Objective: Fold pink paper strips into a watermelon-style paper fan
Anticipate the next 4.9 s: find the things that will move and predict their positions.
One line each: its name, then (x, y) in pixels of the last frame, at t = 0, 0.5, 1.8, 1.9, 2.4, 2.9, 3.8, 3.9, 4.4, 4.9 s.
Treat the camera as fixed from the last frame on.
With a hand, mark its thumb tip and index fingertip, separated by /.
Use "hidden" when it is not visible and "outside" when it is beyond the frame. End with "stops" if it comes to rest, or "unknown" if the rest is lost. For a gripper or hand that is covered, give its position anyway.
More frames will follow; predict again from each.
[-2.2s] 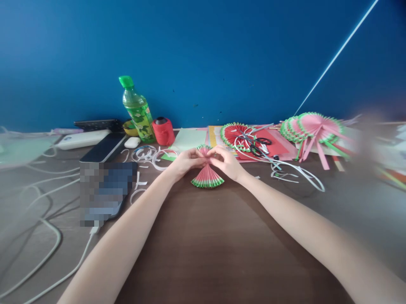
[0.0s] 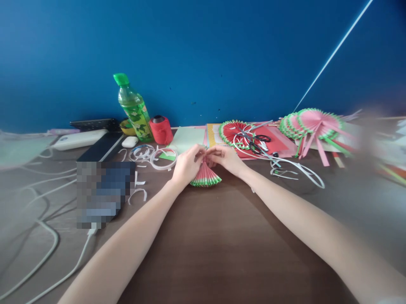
pink pleated paper fan with green edge: (205, 167) (206, 168) (204, 159) (204, 158) (202, 158) (199, 164) (198, 167) stops
left hand: (202, 156)/(204, 156) (202, 158)/(205, 157) (199, 156)/(196, 151) (198, 155)/(195, 151) (195, 152)/(195, 149) (196, 155)/(195, 152) (203, 157)/(201, 153) (203, 159)/(202, 153) (204, 159)/(204, 156) (205, 157)/(201, 154)
right hand: (206, 158)/(206, 155) (205, 160)/(206, 157) (214, 157)/(216, 157) (214, 157)/(215, 157) (209, 157)/(212, 156) (207, 162)/(206, 162) (205, 156)/(206, 160) (206, 157)/(206, 159) (206, 151)/(205, 155) (204, 159)/(204, 161)

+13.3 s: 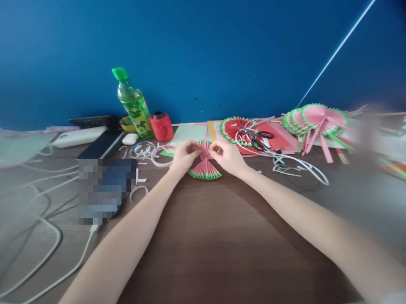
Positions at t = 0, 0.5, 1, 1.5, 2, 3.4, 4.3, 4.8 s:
left hand: (202, 152)/(201, 148) (196, 151)/(201, 149) (193, 149)/(197, 146) (201, 149)/(202, 148) (200, 146)/(199, 145) (207, 153)/(208, 137) (206, 150)/(207, 152) (206, 151)/(206, 151)
right hand: (211, 152)/(212, 154) (213, 155)/(218, 159) (216, 148)/(216, 152) (209, 152)/(207, 155) (208, 153)/(206, 154) (205, 156)/(205, 153) (221, 138)/(218, 138) (258, 146)/(255, 133)

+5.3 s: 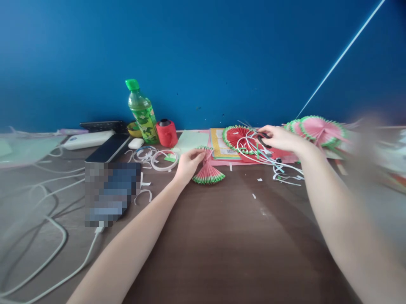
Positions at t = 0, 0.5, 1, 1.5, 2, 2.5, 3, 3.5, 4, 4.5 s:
black-handled scissors: (247, 149) (234, 156) (227, 159) (225, 160) (224, 160) (223, 160) stops

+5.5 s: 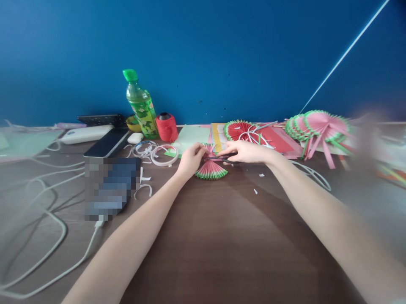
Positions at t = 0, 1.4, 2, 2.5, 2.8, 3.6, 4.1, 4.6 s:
pink pleated paper fan with green edge: (209, 162) (208, 161) (203, 141) (207, 140) (209, 143) (204, 153) (206, 155) (211, 158)
black-handled scissors: (220, 156) (245, 146) stops
white tape roll: (164, 155) (164, 155) (164, 155) (164, 155) (164, 155) (165, 152) (169, 124) (204, 133)
left hand: (205, 149)/(207, 153) (197, 155)/(202, 161) (207, 143)/(203, 146) (183, 141)/(187, 134) (156, 136)/(157, 124) (168, 158)/(168, 160) (171, 132)/(168, 124) (198, 150)/(195, 140)
right hand: (225, 162)/(215, 159) (207, 159)/(211, 160) (213, 152)/(204, 142) (213, 151)/(209, 140) (214, 150)/(210, 145) (210, 153)/(208, 154) (213, 151)/(210, 150) (211, 143)/(211, 147)

